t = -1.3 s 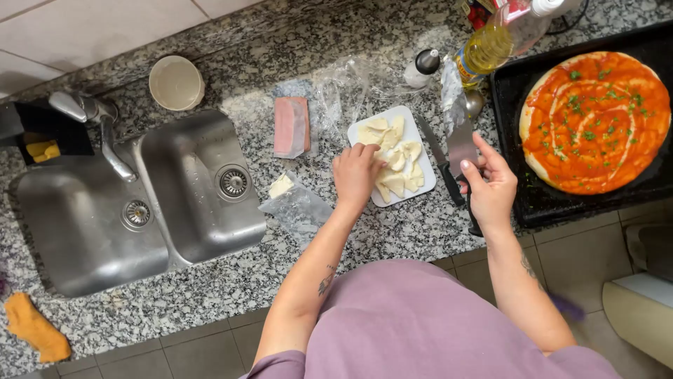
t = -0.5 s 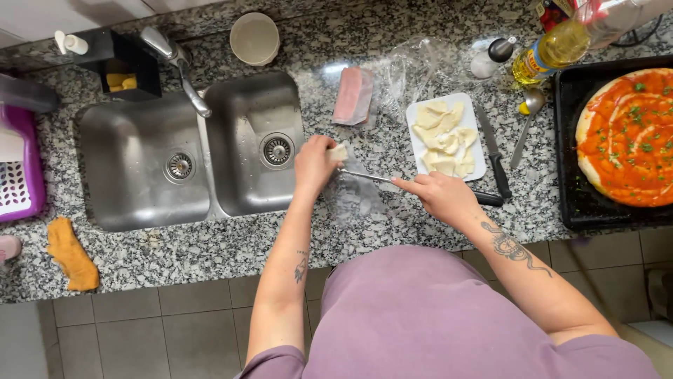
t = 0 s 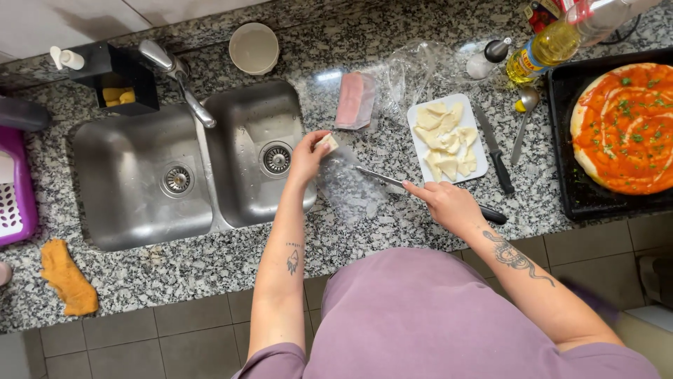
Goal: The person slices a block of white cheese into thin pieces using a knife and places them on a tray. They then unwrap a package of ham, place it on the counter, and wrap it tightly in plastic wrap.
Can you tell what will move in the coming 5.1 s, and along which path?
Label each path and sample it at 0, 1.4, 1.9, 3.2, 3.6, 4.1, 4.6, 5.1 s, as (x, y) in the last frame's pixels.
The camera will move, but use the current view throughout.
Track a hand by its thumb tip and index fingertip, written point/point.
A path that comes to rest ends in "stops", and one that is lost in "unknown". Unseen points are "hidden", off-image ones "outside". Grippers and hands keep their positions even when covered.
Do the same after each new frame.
large black-handled knife: (412, 188) (393, 188) (389, 184) (397, 201) (433, 204) (474, 173) (504, 157) (547, 149)
white cheese block: (327, 143) (342, 167) (345, 166) (347, 165) (338, 168) stops
thin white cheese slice: hidden hidden hidden hidden (405, 154) (439, 127) (466, 127) hidden
left hand: (328, 146)/(329, 133) (345, 160)/(350, 158) (355, 167)/(355, 162) (354, 166)/(353, 163) (389, 140)/(390, 124) (440, 132)/(433, 122) (472, 125)/(467, 121) (473, 117)/(476, 98)
right hand: (431, 197)/(408, 186) (406, 193)/(382, 184) (408, 193)/(380, 182) (406, 210)/(389, 209) (433, 214)/(438, 191) (481, 192)/(468, 171) (511, 177)/(502, 158) (548, 172)/(553, 150)

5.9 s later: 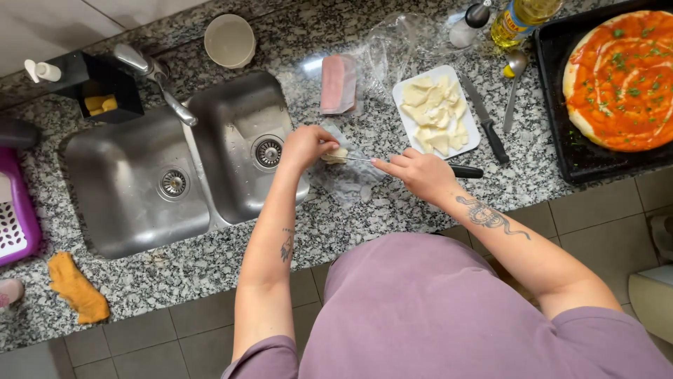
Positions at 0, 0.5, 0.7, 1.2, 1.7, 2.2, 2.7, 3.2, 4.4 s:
large black-handled knife: (397, 164) (384, 166) (385, 172) (405, 182) (446, 170) (515, 143) (524, 144) (405, 164) (397, 177)
thin white cheese slice: hidden hidden hidden (362, 148) (413, 119) (458, 117) hidden hidden hidden
left hand: (336, 145)/(337, 144) (340, 156)/(335, 146) (341, 156)/(334, 146) (341, 149)/(339, 142) (414, 117)/(410, 109) (470, 120)/(468, 111) (457, 98)/(456, 79) (338, 138)/(341, 135) (342, 142)/(342, 140)
right hand: (404, 168)/(375, 161) (398, 170)/(368, 164) (392, 176)/(367, 173) (410, 192)/(403, 172) (450, 181)/(444, 162) (517, 162)/(517, 138) (523, 155)/(531, 132) (407, 169)/(377, 162) (408, 188)/(393, 172)

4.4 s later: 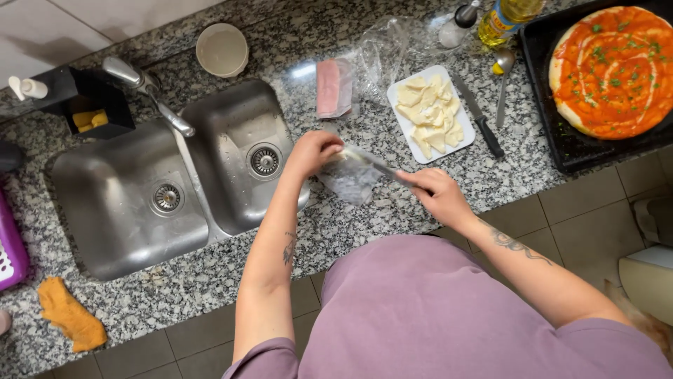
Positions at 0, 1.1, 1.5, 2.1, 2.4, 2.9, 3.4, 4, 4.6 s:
large black-handled knife: (402, 177) (518, 124) (529, 133) (419, 170) (396, 168) (389, 174) (407, 188) (455, 174) (549, 161)
thin white cheese slice: (353, 155) (436, 93) hidden hidden hidden hidden hidden hidden hidden
thin white cheese slice: hidden hidden hidden hidden hidden hidden (361, 152) (423, 126) hidden
left hand: (343, 146)/(343, 144) (441, 95)/(446, 87) (434, 97)/(441, 89) (349, 126)/(348, 124) (339, 150)/(339, 147) (344, 156)/(338, 149) (343, 147)/(343, 144) (429, 127)/(428, 119) (477, 118)/(474, 113)
right hand: (414, 187)/(399, 172) (517, 144)/(529, 118) (528, 149)/(541, 125) (422, 171)/(399, 166) (399, 170)/(374, 165) (391, 181)/(371, 175) (412, 196)/(406, 176) (455, 181)/(462, 159) (547, 168)/(565, 147)

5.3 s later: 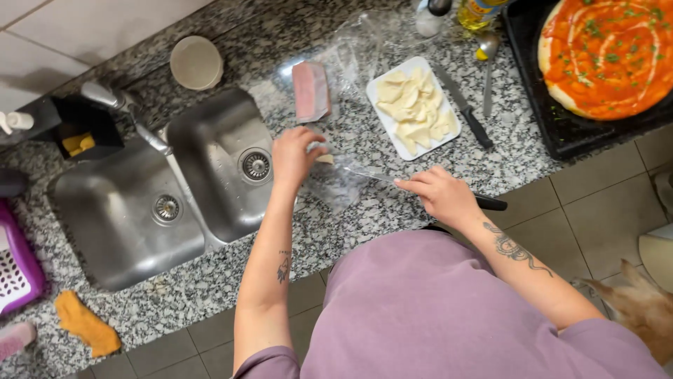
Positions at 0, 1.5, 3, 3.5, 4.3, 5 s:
large black-handled knife: (412, 185) (492, 170) (443, 175) (407, 194) (410, 197) (460, 181)
white cheese block: (325, 159) (410, 125) hidden hidden hidden hidden
left hand: (328, 149)/(322, 142) (414, 122)/(413, 117) (351, 128)/(351, 122) (341, 182)/(303, 133) (328, 181)/(317, 135) (395, 145)/(422, 109)
right hand: (421, 190)/(400, 185) (501, 183)/(483, 171) (454, 187)/(431, 178) (413, 197)/(405, 182) (418, 199)/(413, 180) (464, 179)/(463, 161)

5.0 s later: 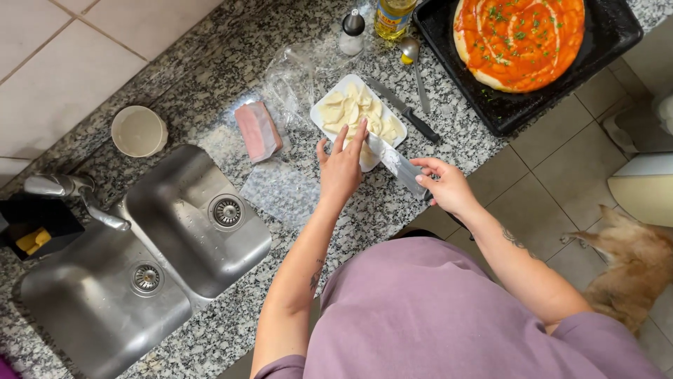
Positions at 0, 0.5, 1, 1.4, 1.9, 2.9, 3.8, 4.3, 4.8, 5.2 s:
large black-handled knife: (415, 180) (421, 176) (390, 192) (373, 196) (417, 188) (404, 144) (358, 184) (354, 194) stops
translucent plastic cheese wrapper: (282, 194) (282, 194) (282, 194) (289, 206) (311, 210) (325, 205) (304, 188) stops
pack of sliced ham: (258, 131) (258, 131) (258, 131) (258, 131) (258, 131) (258, 131) (258, 131) (258, 131) (252, 129) (241, 138)
left hand: (349, 161)/(362, 123) (341, 168)/(356, 128) (253, 195)/(227, 180) (264, 200)/(260, 200) (301, 215)/(297, 204) (299, 189)/(300, 179) (276, 202)/(272, 195) (233, 155)/(226, 152) (241, 136)/(219, 129) (206, 154)/(182, 149)
right hand: (419, 178)/(414, 161) (426, 174)/(420, 157) (399, 196)/(378, 196) (375, 207)/(358, 208) (421, 196)/(400, 190) (409, 153)/(405, 131) (363, 193)/(346, 192) (308, 171)/(299, 161) (284, 124)/(279, 100) (279, 104)/(281, 102)

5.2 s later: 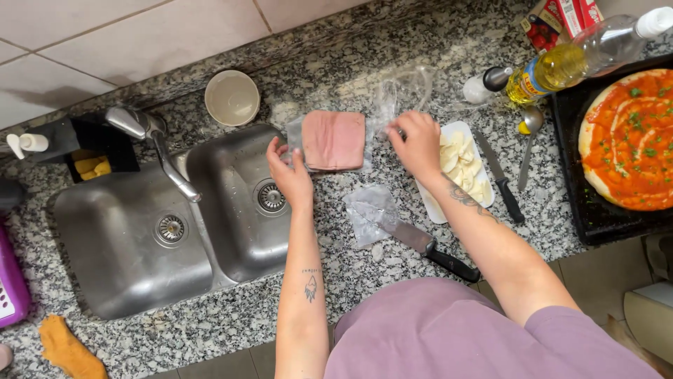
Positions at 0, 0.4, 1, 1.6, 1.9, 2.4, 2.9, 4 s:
clear plastic wrap: (401, 100) (397, 151) (440, 185) (396, 242) (355, 241) (355, 198) (367, 206) (345, 218)
left hand: (295, 151)/(275, 139) (369, 184)/(324, 127) (424, 267)/(411, 242) (347, 326)/(346, 322) (295, 326)/(296, 318) (347, 269)/(375, 264) (305, 247)/(310, 268) (365, 324)/(297, 279)
right hand: (387, 130)/(391, 129) (406, 148)/(401, 159) (461, 241)/(495, 234) (500, 340)/(496, 337) (383, 326)/(404, 272) (420, 292)/(417, 277) (430, 255)/(445, 252) (380, 340)/(393, 278)

